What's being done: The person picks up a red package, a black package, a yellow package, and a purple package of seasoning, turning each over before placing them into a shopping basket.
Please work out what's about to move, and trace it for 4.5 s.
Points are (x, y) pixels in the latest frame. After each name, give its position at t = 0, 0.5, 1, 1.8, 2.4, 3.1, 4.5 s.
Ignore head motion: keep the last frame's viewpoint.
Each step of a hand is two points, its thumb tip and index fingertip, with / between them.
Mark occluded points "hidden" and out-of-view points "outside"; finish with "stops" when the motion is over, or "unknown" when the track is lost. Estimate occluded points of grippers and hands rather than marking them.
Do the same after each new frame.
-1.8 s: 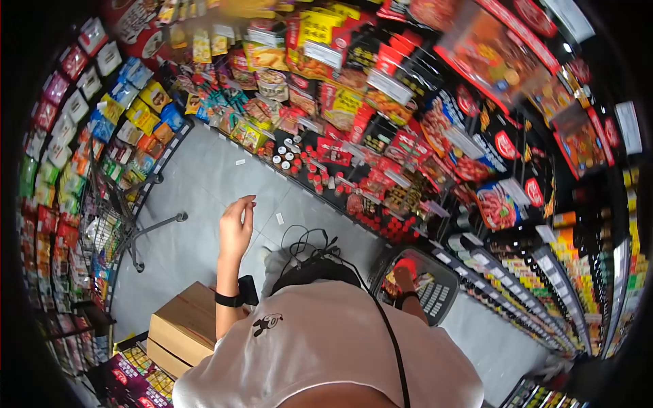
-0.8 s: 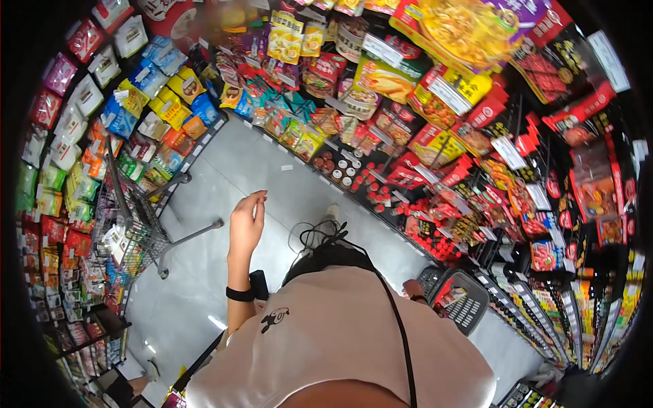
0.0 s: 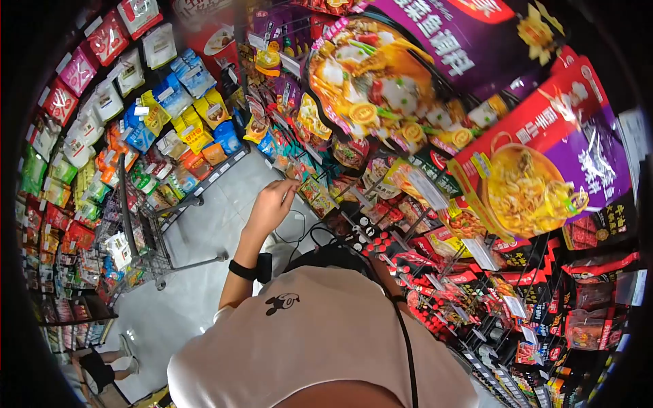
left hand: (292, 189)/(297, 184) (237, 115)/(241, 112) (247, 104)/(251, 102) (223, 62)/(229, 59) outside outside outside
right hand: (363, 266)/(363, 264) (329, 249)/(333, 249) (317, 227)/(321, 225) (261, 104)/(262, 85) outside outside outside

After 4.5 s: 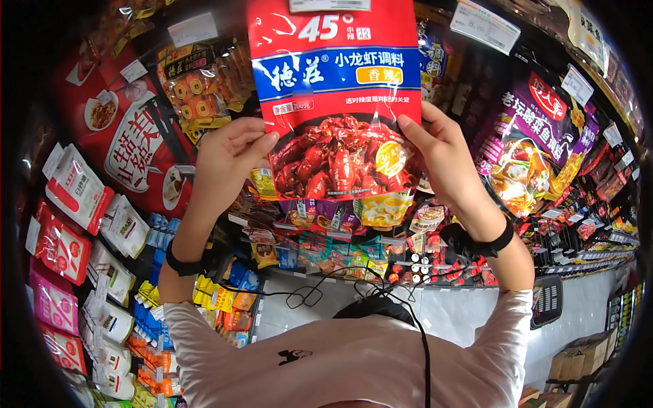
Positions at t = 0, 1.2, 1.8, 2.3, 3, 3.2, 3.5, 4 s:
red and blue crayfish seasoning packet: (338, 92) (539, 354) (574, 328) (576, 302) (534, 313) (527, 315) (530, 308) (536, 303)
left hand: (272, 135)/(272, 130) (543, 332)/(545, 330) (584, 297)/(584, 295) (578, 288)/(577, 286) (542, 304)/(540, 303) (536, 305)/(534, 304) (539, 301)/(537, 300) (547, 294)/(546, 292)
right hand: (401, 118)/(389, 111) (545, 363)/(548, 359) (579, 333)/(577, 333) (581, 312)/(579, 312) (543, 318)/(541, 320) (537, 322)/(535, 323) (540, 313)/(537, 315) (544, 308)/(540, 308)

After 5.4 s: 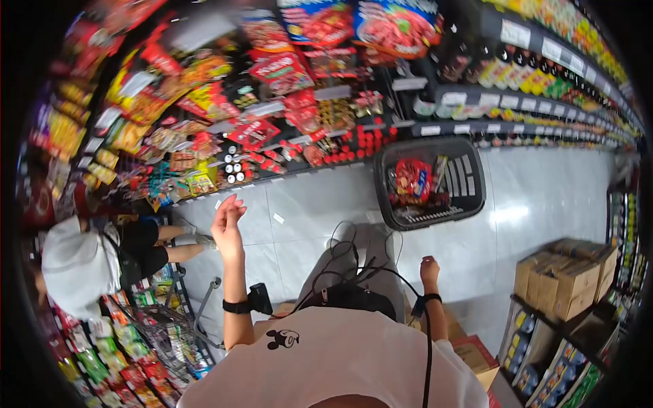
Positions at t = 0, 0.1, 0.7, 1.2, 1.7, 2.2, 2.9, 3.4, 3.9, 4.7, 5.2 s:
black and blue spicy crayfish seasoning pouch: (398, 18) (398, 18) (398, 18) (398, 18) (398, 18) (398, 18) (398, 18) (398, 9) (397, 12) (428, 45) (430, 111)
left hand: (230, 205)/(233, 196) (197, 230)/(200, 220) outside unknown
right hand: (426, 259)/(424, 258) (417, 257)/(415, 256) (441, 252)/(440, 251) (473, 280)/(470, 281) (470, 255)/(471, 257) (467, 192)/(468, 195) (430, 56)/(439, 51) (403, 38)/(422, 32) (406, 40)/(417, 35) (465, 93)/(464, 77) (473, 147)/(461, 141)

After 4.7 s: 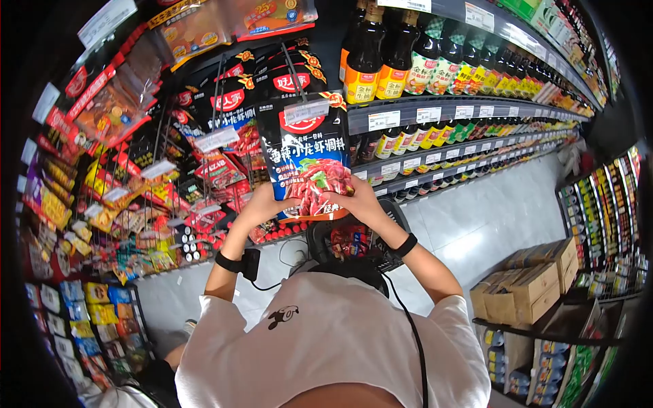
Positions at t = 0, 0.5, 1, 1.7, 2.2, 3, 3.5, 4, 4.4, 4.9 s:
black and blue spicy crayfish seasoning pouch: (308, 156) (327, 200) (344, 232) (345, 261) (373, 244) (382, 239) stops
left hand: (300, 203)/(295, 185) (324, 236)/(319, 232) (329, 258)/(330, 248) (338, 267)/(334, 266) (377, 236)/(372, 233) (388, 232)/(389, 228) (359, 228)/(358, 226) (241, 294)/(241, 289) (199, 338)/(200, 330) (213, 319)/(213, 309)
right hand: (329, 195)/(333, 179) (355, 224)/(348, 220) (358, 258)/(358, 254) (355, 271)/(352, 274) (390, 248)/(386, 251) (395, 247)/(391, 248) (415, 269)/(414, 266) (438, 290)/(438, 286) (422, 291)/(423, 286) (441, 256)/(440, 251)

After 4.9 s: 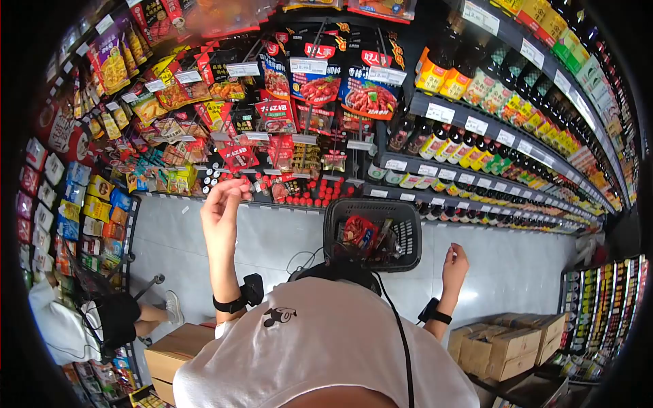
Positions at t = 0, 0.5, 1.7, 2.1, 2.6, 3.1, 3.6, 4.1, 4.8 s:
black and blue garlic crayfish seasoning pouch: (274, 71) (274, 71) (274, 71) (273, 76) (261, 75) (256, 80) (242, 80) (233, 89) (301, 131)
left hand: (237, 189)/(242, 182) (244, 146)/(249, 140) (264, 73)/(259, 66) (263, 77)/(262, 73) (256, 86)/(261, 85) (249, 95)/(250, 95) (237, 100)/(243, 96) (228, 110)/(234, 108) (284, 148)/(288, 144)
right hand: (452, 249)/(452, 245) (429, 217)/(429, 214) (286, 84)/(291, 83) (294, 82)/(294, 83) (277, 83)/(280, 84) (268, 94)/(272, 91) (252, 100)/(257, 97) (240, 112)/(246, 107) (305, 166)/(312, 164)

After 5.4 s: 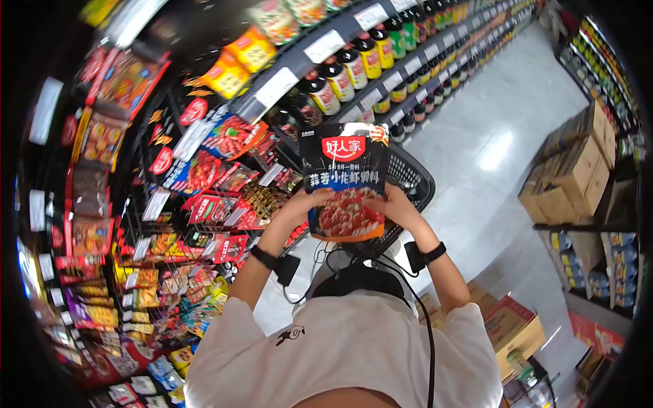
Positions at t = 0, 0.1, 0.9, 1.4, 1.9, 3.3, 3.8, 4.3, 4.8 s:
black and blue garlic crayfish seasoning pouch: (345, 181) (363, 179) (362, 234) (370, 204) (373, 188) (373, 228) stops
dark gray plastic shopping basket: (383, 197) (383, 197) (383, 197) (383, 197) (383, 197) (370, 206) (343, 227) (306, 257) (291, 277)
left hand: (331, 194)/(333, 190) (351, 190)/(353, 188) (353, 231)/(350, 235) (360, 199)/(359, 202) (360, 187)/(361, 187) (337, 235)/(332, 234) (321, 252)/(315, 252) (285, 302)/(289, 299) (267, 343)/(268, 340)
right hand: (365, 202)/(368, 192) (378, 198)/(381, 186) (376, 235)/(377, 239) (387, 217)/(388, 214) (383, 204)/(394, 197) (376, 249)/(374, 247) (358, 266)/(352, 263) (335, 287)/(332, 284) (370, 228)/(364, 225)

